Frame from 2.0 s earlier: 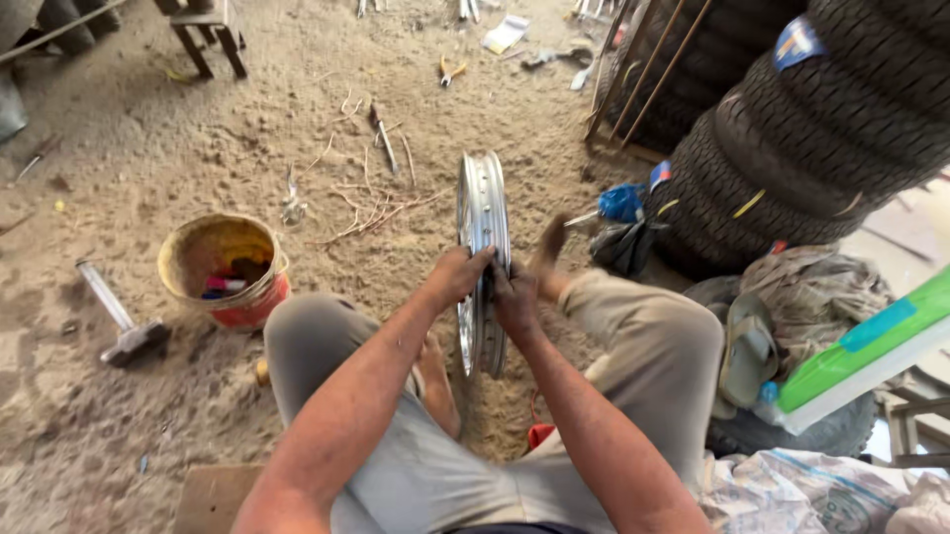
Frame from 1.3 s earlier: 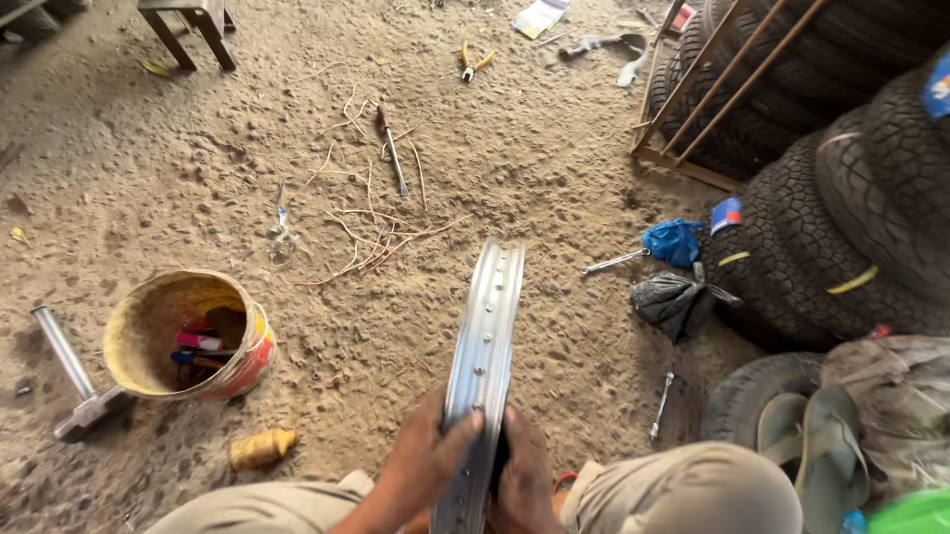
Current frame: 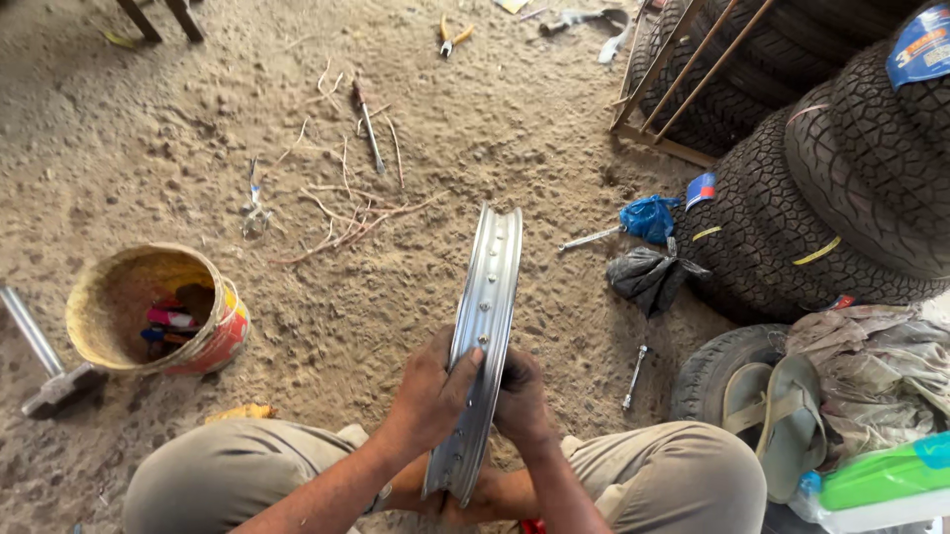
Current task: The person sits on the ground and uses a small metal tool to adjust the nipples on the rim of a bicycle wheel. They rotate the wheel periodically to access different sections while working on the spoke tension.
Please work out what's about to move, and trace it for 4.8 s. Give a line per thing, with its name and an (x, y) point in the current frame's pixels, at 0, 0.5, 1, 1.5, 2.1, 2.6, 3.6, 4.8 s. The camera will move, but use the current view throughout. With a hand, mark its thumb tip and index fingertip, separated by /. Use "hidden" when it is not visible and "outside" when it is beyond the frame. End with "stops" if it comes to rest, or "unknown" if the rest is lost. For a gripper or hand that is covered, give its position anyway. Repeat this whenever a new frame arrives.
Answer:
silver spoked wheel: (477, 353) (476, 357) (478, 351) (475, 339) (482, 349) (483, 351) (497, 371) (484, 370)
left hand: (478, 346)/(473, 338) (479, 350)/(472, 343) (477, 355)/(467, 356) (483, 349)/(471, 363) (491, 351)/(485, 368) (487, 341)/(491, 361) (503, 383)/(504, 370) (493, 365)/(499, 364)
right hand: (474, 371)/(473, 361) (476, 377)/(474, 365) (510, 388)/(511, 352) (510, 356)/(502, 345) (526, 361)/(528, 354) (510, 416)/(504, 430) (532, 314)/(533, 336) (520, 394)/(509, 419)

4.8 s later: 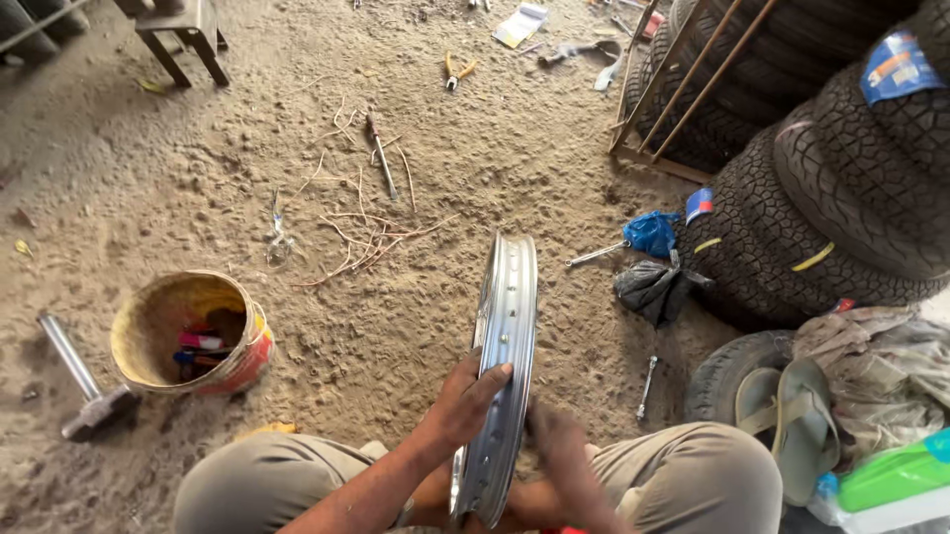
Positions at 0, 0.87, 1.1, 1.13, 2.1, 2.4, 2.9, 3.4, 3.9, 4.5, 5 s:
small flat spoke wrench: hidden (556, 387) (556, 383) (556, 382) (554, 363) (553, 356) (546, 394) (545, 378) (563, 392) hidden hidden
left hand: (508, 370)/(513, 370) (514, 388)/(499, 366) (509, 393)/(505, 384) (509, 392)/(505, 386) (511, 390)/(508, 388) (514, 392)/(516, 386) (515, 391)/(516, 385) (507, 389)/(505, 374) (511, 427)/(513, 396) (518, 423)/(519, 394) (503, 427)/(509, 397)
right hand: (532, 399)/(522, 424) (565, 388)/(567, 393) (534, 393)/(538, 392) (535, 392)/(536, 389) (513, 410)/(521, 430) (546, 384)/(545, 359) (530, 403)/(564, 404) (534, 389)/(533, 375) (554, 398)/(566, 386) (541, 428)/(535, 403) (528, 434)/(521, 411)

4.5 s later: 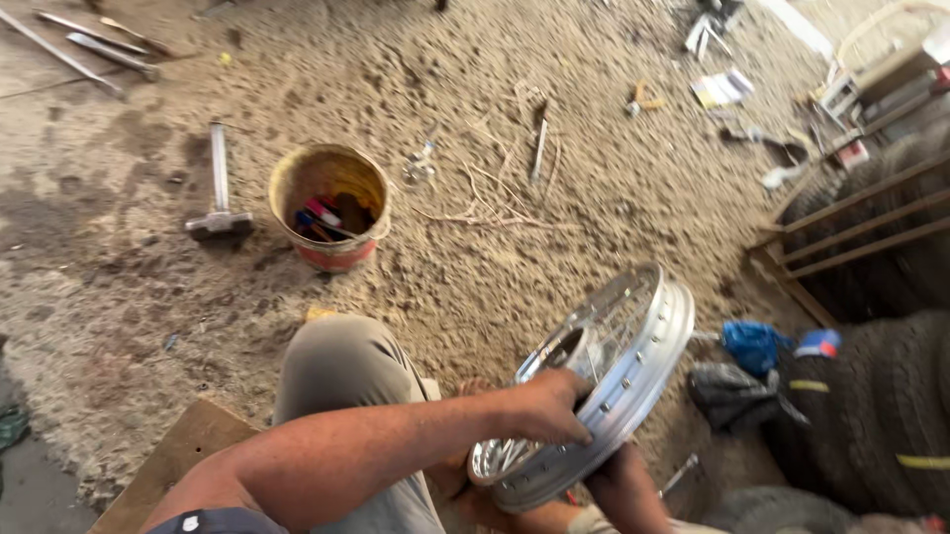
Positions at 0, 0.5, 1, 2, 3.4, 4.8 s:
silver spoked wheel: (586, 386) (579, 389) (560, 386) (578, 392) (586, 391) (590, 395)
left hand: (584, 441)/(592, 417) (572, 437)/(584, 414) (578, 414)/(573, 414) (601, 410)/(570, 412) (604, 401)/(591, 401) (609, 401)/(589, 368)
right hand: (583, 458)/(589, 433) (573, 456)/(577, 432) (615, 435)/(608, 432) (597, 437)/(590, 424) (627, 399)/(627, 382) (610, 442)/(600, 438)

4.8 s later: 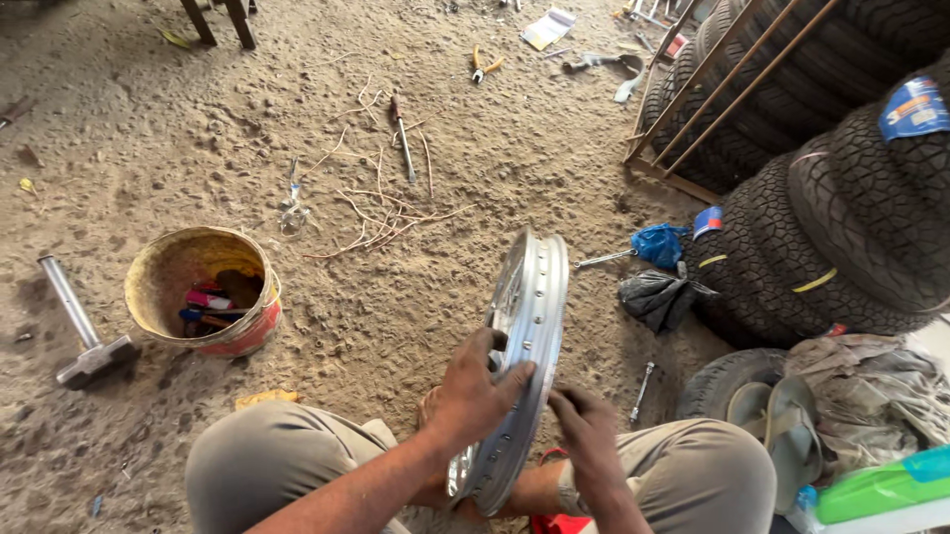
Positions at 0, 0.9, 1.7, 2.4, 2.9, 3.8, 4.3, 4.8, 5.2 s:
small flat spoke wrench: hidden hidden hidden hidden hidden (580, 389) (575, 378) (570, 368) hidden
left hand: (528, 366)/(503, 344) (520, 370)/(519, 360) (523, 359)/(522, 363) (521, 356)/(524, 358) (525, 367)/(527, 363) (529, 392)/(513, 371) stops
right hand: (554, 395)/(546, 395) (566, 335)/(565, 358) (542, 405)/(531, 431) (541, 304)/(529, 306) (550, 403)/(562, 435) (559, 393)/(564, 385) (561, 410)/(555, 397) (566, 390)/(563, 374) (530, 427)/(519, 406)

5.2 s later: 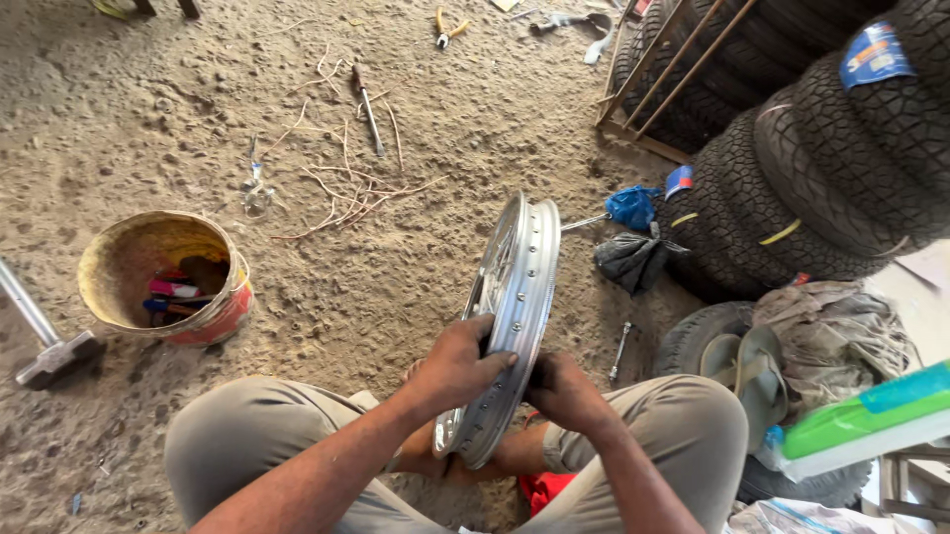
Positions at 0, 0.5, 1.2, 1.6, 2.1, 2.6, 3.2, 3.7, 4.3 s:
silver spoked wheel: (503, 329) (509, 326) (508, 320) (507, 324) (504, 320) (502, 323) (520, 296) (510, 300) (501, 316)
metal axle bolt with nut: (620, 350) (620, 350) (620, 350) (620, 350) (620, 350) (620, 350) (620, 350) (619, 344) (600, 360)
left hand: (514, 354)/(507, 341) (500, 382)/(504, 348) (503, 385)/(503, 367) (503, 385)/(499, 363) (513, 355)/(511, 354) (514, 336)/(510, 330) (508, 340)/(504, 330) (500, 351)/(492, 351) (510, 333)/(503, 335)
right hand: (521, 390)/(510, 371) (538, 372)/(537, 363) (522, 403)/(521, 399) (498, 399)/(491, 371) (522, 376)/(511, 371) (545, 337)/(540, 349) (733, 312)/(734, 314) (598, 360)/(624, 366) (645, 337)/(654, 341)

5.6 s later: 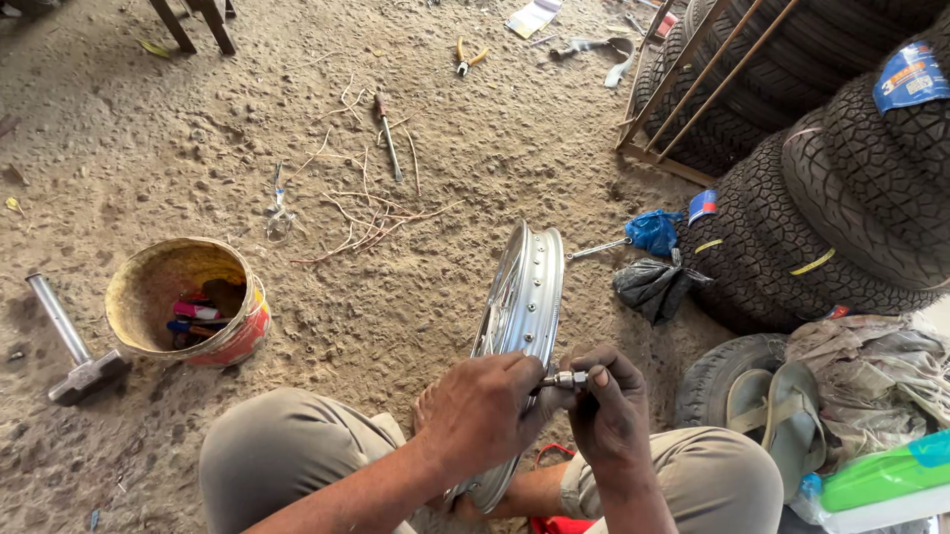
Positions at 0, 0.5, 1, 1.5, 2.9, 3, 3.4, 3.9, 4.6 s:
left hand: (566, 398)/(526, 393) (558, 391)/(523, 385) (544, 381)/(511, 384) (547, 385)/(513, 387) (542, 381)/(512, 391) stops
right hand: (596, 367)/(580, 366) (584, 357)/(570, 347) (577, 377)/(569, 327) (579, 369)/(563, 337) (562, 375)/(553, 357) (565, 381)/(555, 358) stops

